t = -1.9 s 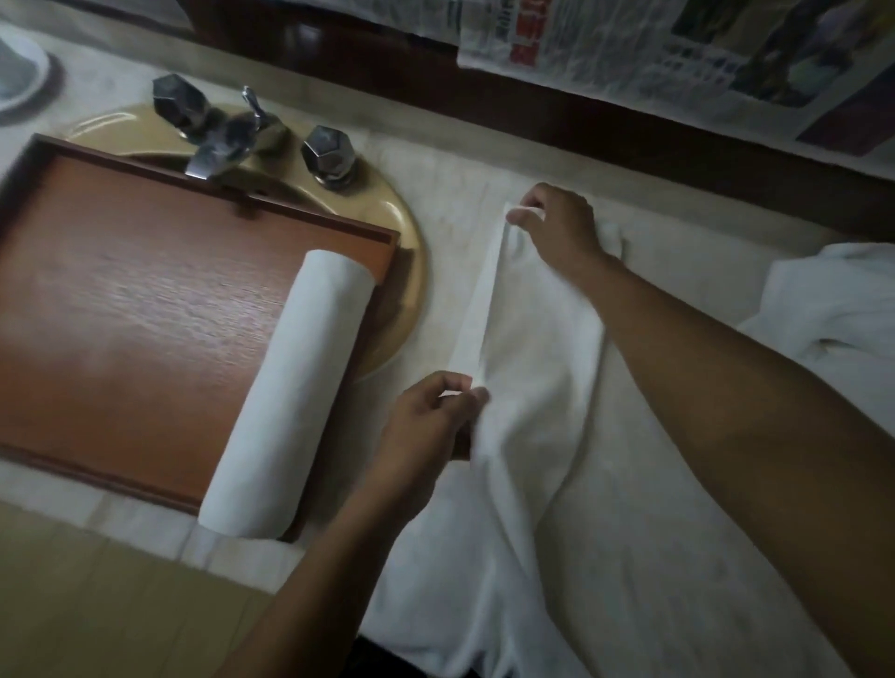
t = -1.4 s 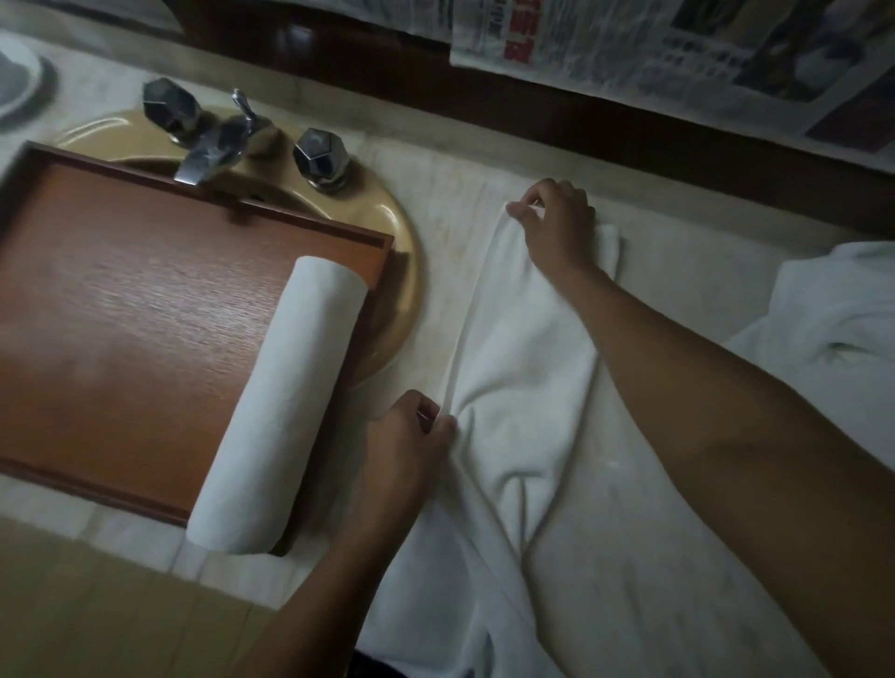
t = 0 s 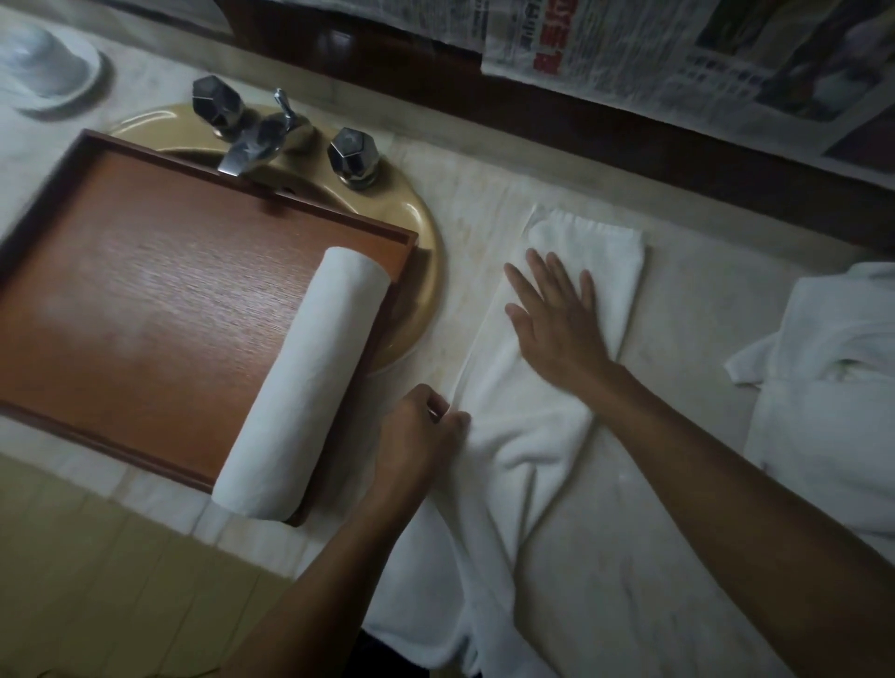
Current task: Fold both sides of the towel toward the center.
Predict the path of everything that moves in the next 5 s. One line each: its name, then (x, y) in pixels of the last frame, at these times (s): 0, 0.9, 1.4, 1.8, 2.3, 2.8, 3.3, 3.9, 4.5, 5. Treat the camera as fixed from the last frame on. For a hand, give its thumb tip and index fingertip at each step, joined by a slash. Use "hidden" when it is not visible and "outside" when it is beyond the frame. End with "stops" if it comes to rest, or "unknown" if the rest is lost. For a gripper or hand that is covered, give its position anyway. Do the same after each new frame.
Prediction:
white hand towel: (510, 419) (506, 423) (508, 420) (501, 419) (506, 428) (501, 438) (501, 442) (499, 467) (505, 464) (502, 477)
left hand: (468, 416)/(450, 422) (459, 411)/(439, 421) (446, 417)/(430, 430) (439, 417)/(419, 429) (432, 520)/(423, 510) (405, 513)/(400, 510) (414, 513)/(399, 520) (395, 554)/(381, 560) (390, 604)/(371, 612) (398, 587)/(374, 603)
right hand: (514, 306)/(515, 266) (501, 335)/(499, 300) (521, 287)/(518, 253) (506, 317)/(509, 281) (507, 339)/(500, 301) (507, 339)/(501, 300) (478, 409)/(472, 369) (480, 410)/(471, 367) (459, 454)/(447, 409) (467, 661)/(475, 617)

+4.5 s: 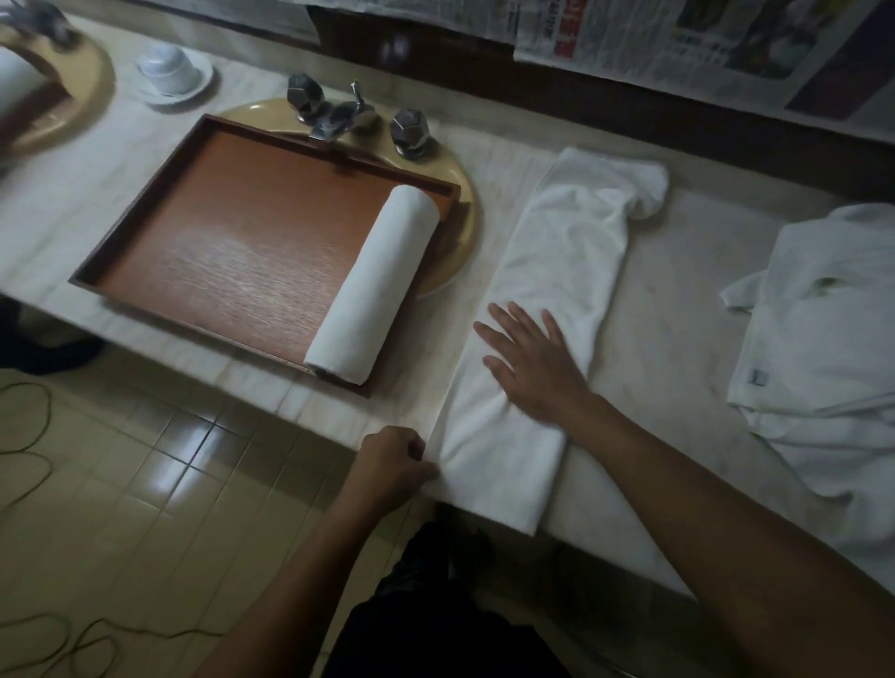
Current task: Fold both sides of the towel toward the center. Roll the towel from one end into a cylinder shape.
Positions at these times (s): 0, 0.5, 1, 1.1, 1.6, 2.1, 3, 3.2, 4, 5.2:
white hand towel: (531, 347) (529, 349) (534, 346) (534, 345) (542, 337) (547, 326) (544, 324) (543, 334) (538, 357) (541, 349)
left hand: (434, 468)/(420, 468) (441, 453)/(422, 463) (509, 443)/(523, 399) (486, 427)/(500, 380) (513, 359)/(520, 314) (536, 301)/(543, 267) (472, 466)/(488, 435) (441, 497)/(462, 479) (413, 484)/(445, 487) (410, 486)/(438, 491)
right hand: (491, 358)/(482, 324) (499, 510)/(505, 478) (519, 452)/(538, 413) (544, 451)/(567, 416) (570, 387)/(597, 352) (569, 308)/(590, 278) (530, 482)/(538, 452) (523, 520)/(527, 483) (550, 534)/(536, 522) (536, 532)/(517, 501)

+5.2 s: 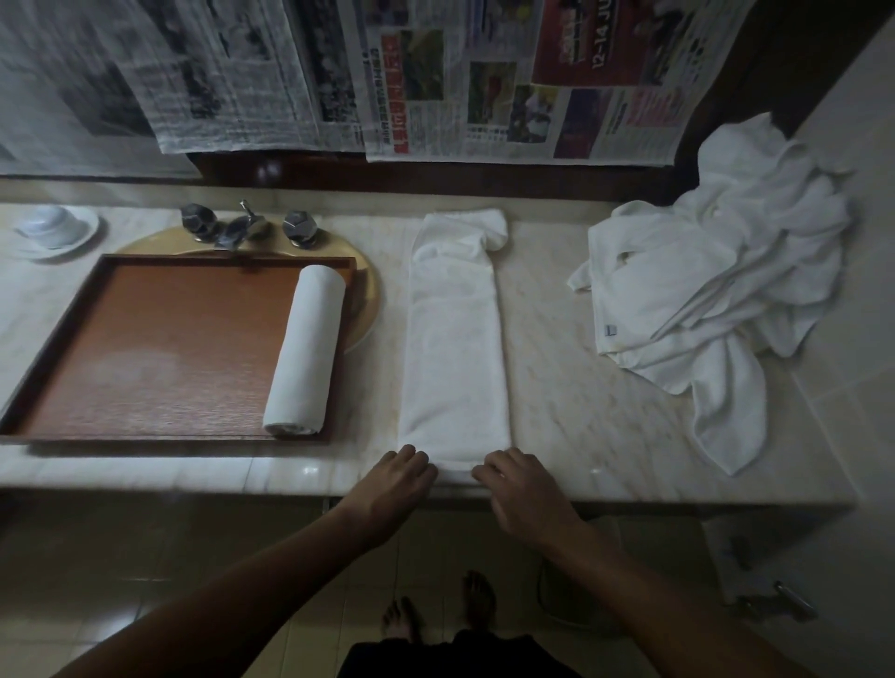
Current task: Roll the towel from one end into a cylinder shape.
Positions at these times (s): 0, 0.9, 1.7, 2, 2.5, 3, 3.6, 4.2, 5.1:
left hand: (389, 499)/(414, 494) (407, 457)/(408, 449) (394, 479)/(421, 461) (399, 480)/(423, 465) (408, 457)/(413, 451) (437, 483)/(441, 454) (409, 475)/(435, 452) (411, 454)/(412, 448) (424, 480)/(435, 466)
right hand: (502, 495)/(480, 479) (502, 456)/(489, 451) (499, 482)/(480, 461) (507, 475)/(487, 461) (515, 462)/(493, 451) (502, 504)/(475, 442) (508, 486)/(482, 447) (504, 454)/(488, 441) (476, 468)/(471, 460)

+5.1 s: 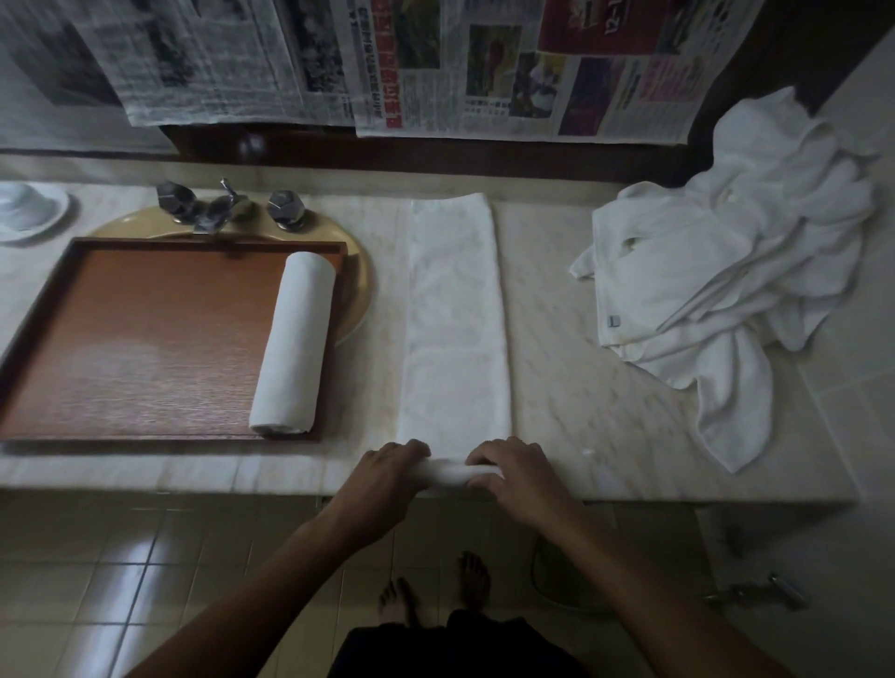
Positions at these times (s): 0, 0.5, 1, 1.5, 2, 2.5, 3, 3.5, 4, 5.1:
white hand towel: (456, 347) (457, 344) (457, 338) (454, 355) (453, 353) (452, 347) (450, 343) (456, 374) stops
left hand: (419, 481)/(430, 466) (426, 446)/(425, 445) (392, 484)/(426, 432) (409, 488)/(420, 470) (414, 462)/(411, 453) (422, 450)/(421, 432) (418, 466)/(430, 413) (422, 482)/(424, 477) (428, 455)/(422, 445) (436, 450)/(437, 460)
right hand: (472, 468)/(467, 460) (473, 509)/(463, 456) (497, 476)/(474, 434) (503, 496)/(492, 460) (500, 452)/(497, 445) (487, 505)/(458, 441) (487, 466)/(473, 415) (484, 481)/(486, 464) (487, 512)/(465, 451) (490, 510)/(472, 450)

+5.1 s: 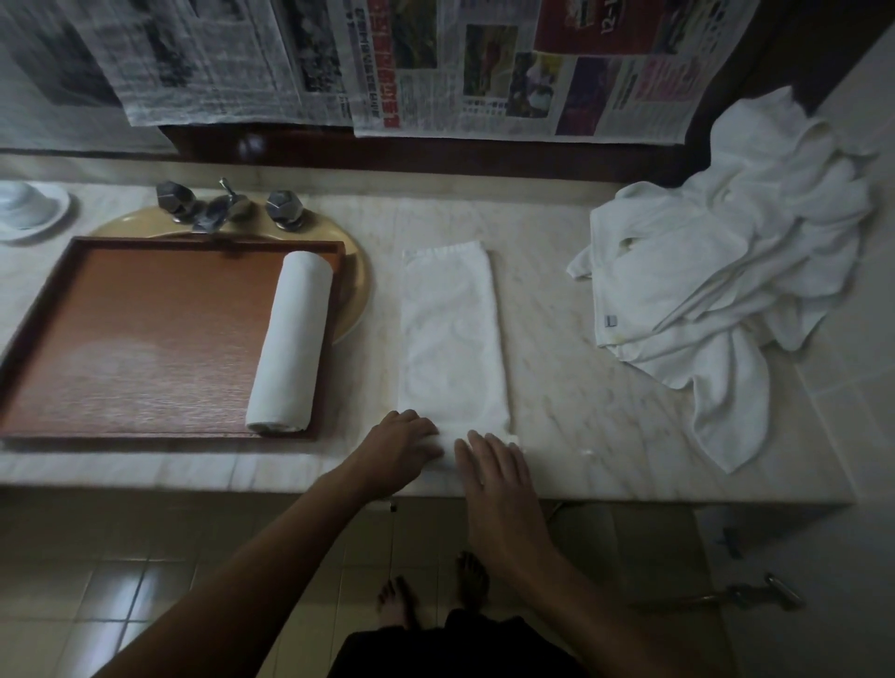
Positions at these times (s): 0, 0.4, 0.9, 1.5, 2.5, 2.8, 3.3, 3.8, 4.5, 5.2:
left hand: (431, 448)/(433, 459) (420, 424)/(421, 409) (427, 495)/(448, 462) (440, 480)/(445, 425) (443, 473)/(453, 436) (452, 466)/(458, 426) (440, 462)/(452, 420) (408, 461)/(427, 420) (424, 425)/(420, 403) (434, 437)/(436, 388)
right hand: (484, 508)/(467, 448) (480, 465)/(468, 422) (475, 471)/(468, 438) (474, 427)/(459, 414) (458, 292)/(470, 268) (407, 309)/(406, 283) (474, 428)/(467, 397) (521, 452)/(493, 420) (480, 431)/(470, 405) (479, 440)/(462, 380)

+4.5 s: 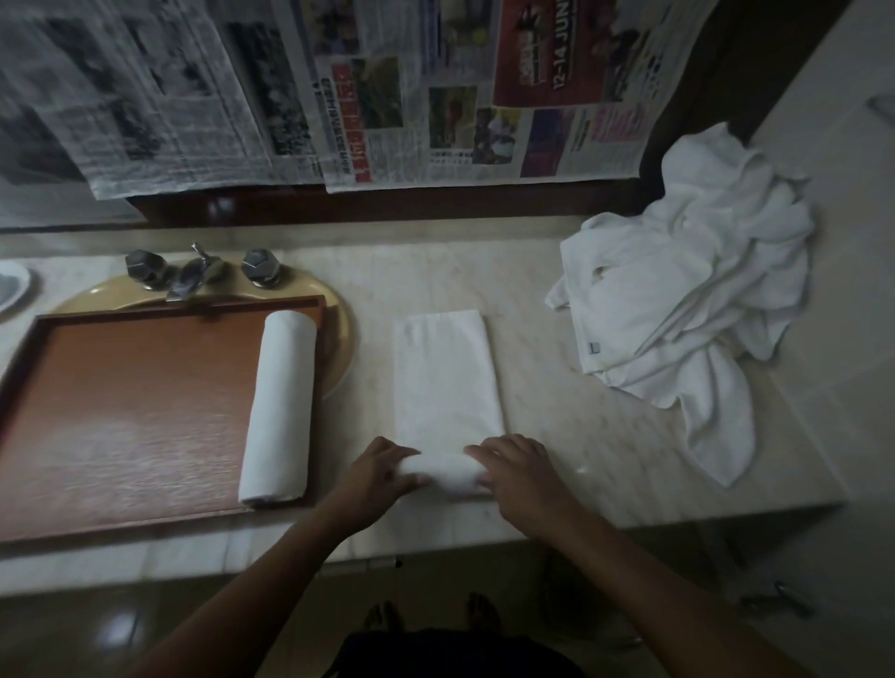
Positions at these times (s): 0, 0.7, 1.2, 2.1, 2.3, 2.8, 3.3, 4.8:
white hand towel: (447, 412) (446, 395) (449, 426) (455, 437) (456, 430) (457, 465) (460, 467) (459, 481)
left hand: (426, 477)/(419, 453) (437, 487)/(434, 436) (442, 495)/(437, 446) (440, 467)/(428, 450) (451, 496)/(441, 447) (439, 524)/(439, 468) (443, 511)/(441, 471) (441, 473)/(421, 471)
right hand: (483, 476)/(470, 449) (483, 485)/(460, 426) (467, 481)/(459, 441) (488, 518)/(465, 452) (483, 502)/(462, 431) (472, 518)/(473, 463) (486, 533)/(469, 480) (487, 535)/(464, 460)

